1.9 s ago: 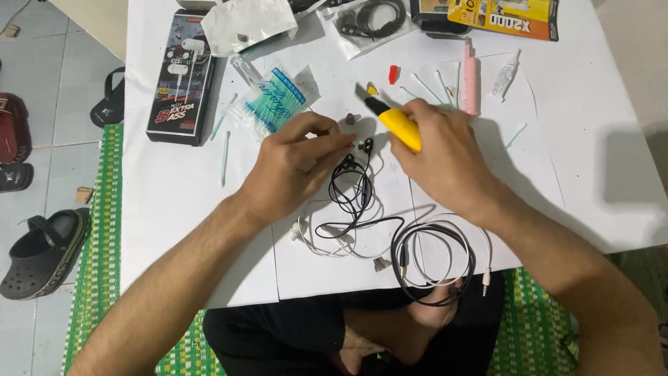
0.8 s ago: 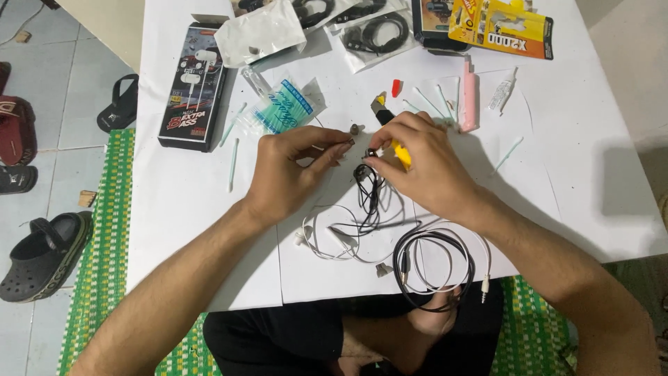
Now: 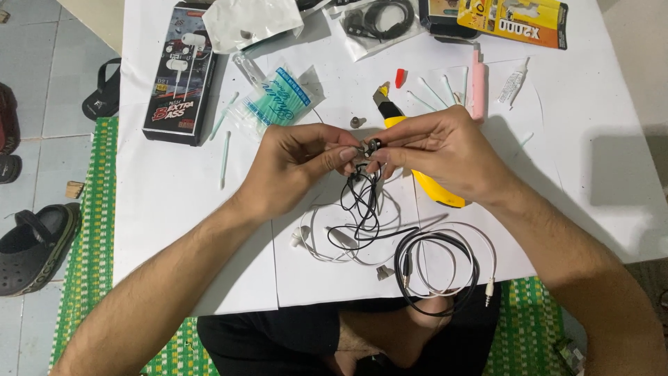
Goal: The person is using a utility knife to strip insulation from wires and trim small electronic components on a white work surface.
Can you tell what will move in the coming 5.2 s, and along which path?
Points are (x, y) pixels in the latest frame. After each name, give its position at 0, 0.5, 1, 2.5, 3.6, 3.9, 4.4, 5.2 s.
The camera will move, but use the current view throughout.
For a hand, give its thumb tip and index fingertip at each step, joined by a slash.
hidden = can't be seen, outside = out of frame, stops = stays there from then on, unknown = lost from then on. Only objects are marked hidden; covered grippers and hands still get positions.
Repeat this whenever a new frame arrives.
black wired earphones: (363, 198) (366, 199) (364, 196) (364, 197) (363, 198) (364, 199) (369, 202) (372, 211)

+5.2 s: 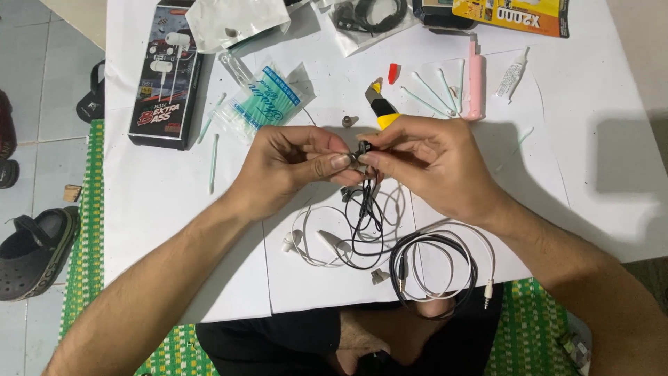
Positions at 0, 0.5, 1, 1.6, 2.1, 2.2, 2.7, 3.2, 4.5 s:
small gray silicone ear tip: (353, 158) (351, 161) (352, 164) (350, 167) (349, 168) (348, 169) (352, 171) (351, 172) (355, 155)
left hand: (343, 160)/(344, 154) (343, 165)/(344, 156) (342, 168)/(341, 159) (341, 171)/(338, 162) (342, 172)/(338, 162) (343, 171)/(339, 161) (346, 172)/(344, 165) (348, 174)/(346, 167) (341, 155)/(350, 147)
right hand: (370, 161)/(370, 144) (368, 170)/(366, 153) (366, 171)/(365, 155) (369, 170)/(367, 157) (366, 169)/(366, 157) (363, 172)/(366, 161) (365, 167)/(370, 169) (367, 170)/(372, 174) (378, 163)/(378, 147)

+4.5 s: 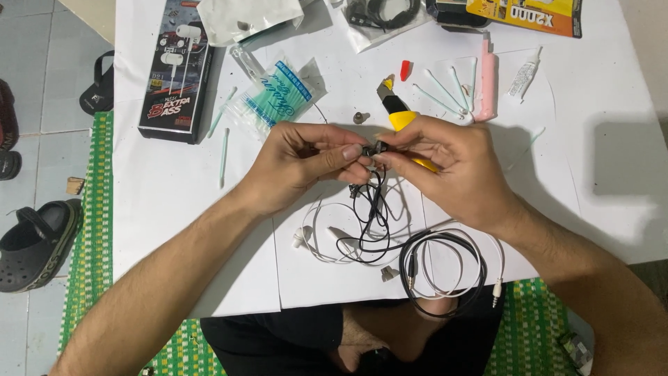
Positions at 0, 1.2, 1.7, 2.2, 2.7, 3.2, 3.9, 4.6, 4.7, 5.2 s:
left hand: (352, 151)/(361, 144) (358, 163)/(363, 151) (360, 164)/(367, 160) (353, 146)/(370, 146) (361, 160)/(368, 159) (355, 146)/(359, 146) (361, 149)/(366, 149) (371, 155)/(375, 134) (366, 153)/(368, 138) (361, 147)/(367, 135)
right hand: (388, 160)/(389, 144) (387, 163)/(375, 144) (387, 169)/(373, 153) (390, 157)/(379, 140) (383, 159)/(376, 157) (384, 155)/(379, 146) (385, 160)/(378, 148) (384, 160)/(375, 151) (386, 161)/(375, 153) (390, 152)/(381, 151)

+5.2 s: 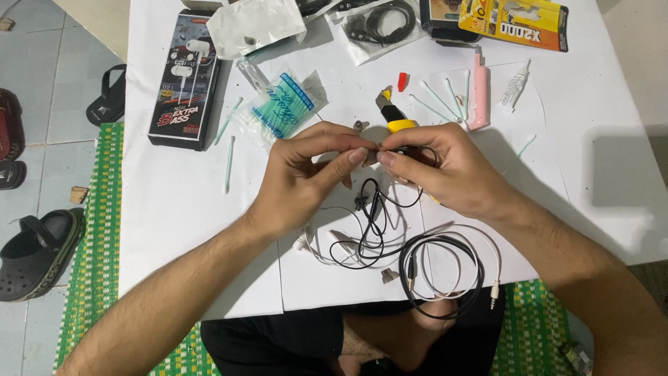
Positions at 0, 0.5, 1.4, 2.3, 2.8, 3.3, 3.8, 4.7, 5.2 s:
small gray silicone ear tip: (372, 157) (369, 157) (372, 156) (364, 149) (362, 145) (365, 149) (369, 150) (367, 153) (368, 156)
right hand: (390, 160)/(381, 160) (388, 159)/(379, 161) (386, 162)/(375, 162) (390, 167)/(384, 141) (385, 168)/(379, 139) (387, 167)/(383, 138) (385, 162)/(378, 136) (388, 161)/(386, 149) (387, 164)/(388, 157)

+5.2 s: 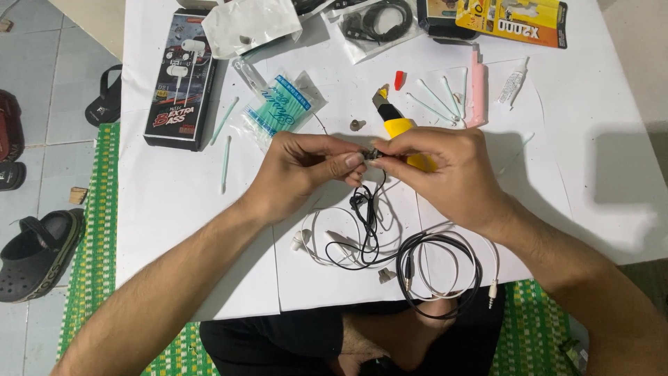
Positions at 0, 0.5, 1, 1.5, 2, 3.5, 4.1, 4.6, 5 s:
left hand: (357, 160)/(363, 149) (365, 161)/(371, 151) (368, 164)/(374, 159) (371, 164)/(379, 161) (366, 150)/(374, 147) (350, 146)/(364, 149) (355, 164)/(358, 155) stops
right hand: (385, 162)/(386, 155) (381, 156)/(391, 156) (382, 158)/(394, 157) (381, 155)/(393, 158) (378, 157)/(393, 157) (375, 150)/(369, 145) (376, 153)/(370, 151) (379, 152)/(374, 150) (375, 153)/(374, 132)

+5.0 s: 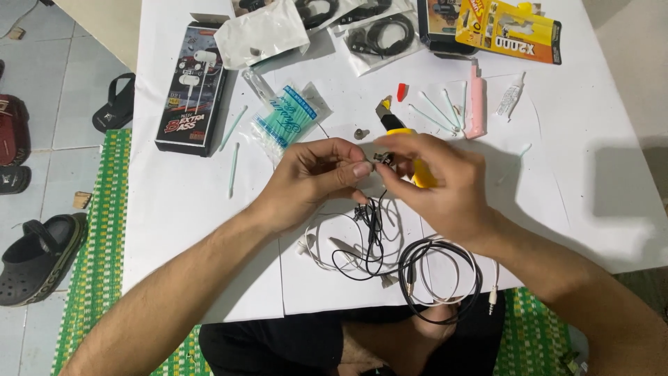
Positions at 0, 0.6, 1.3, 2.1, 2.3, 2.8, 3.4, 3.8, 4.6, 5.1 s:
right hand: (382, 162)/(382, 142) (382, 167)/(374, 142) (388, 167)/(389, 154) (389, 167)/(391, 158) (386, 169)/(386, 156) (384, 168)/(388, 165) (387, 169)/(390, 165) (386, 171)/(388, 171) (386, 171)/(387, 179) (389, 172)/(392, 182)

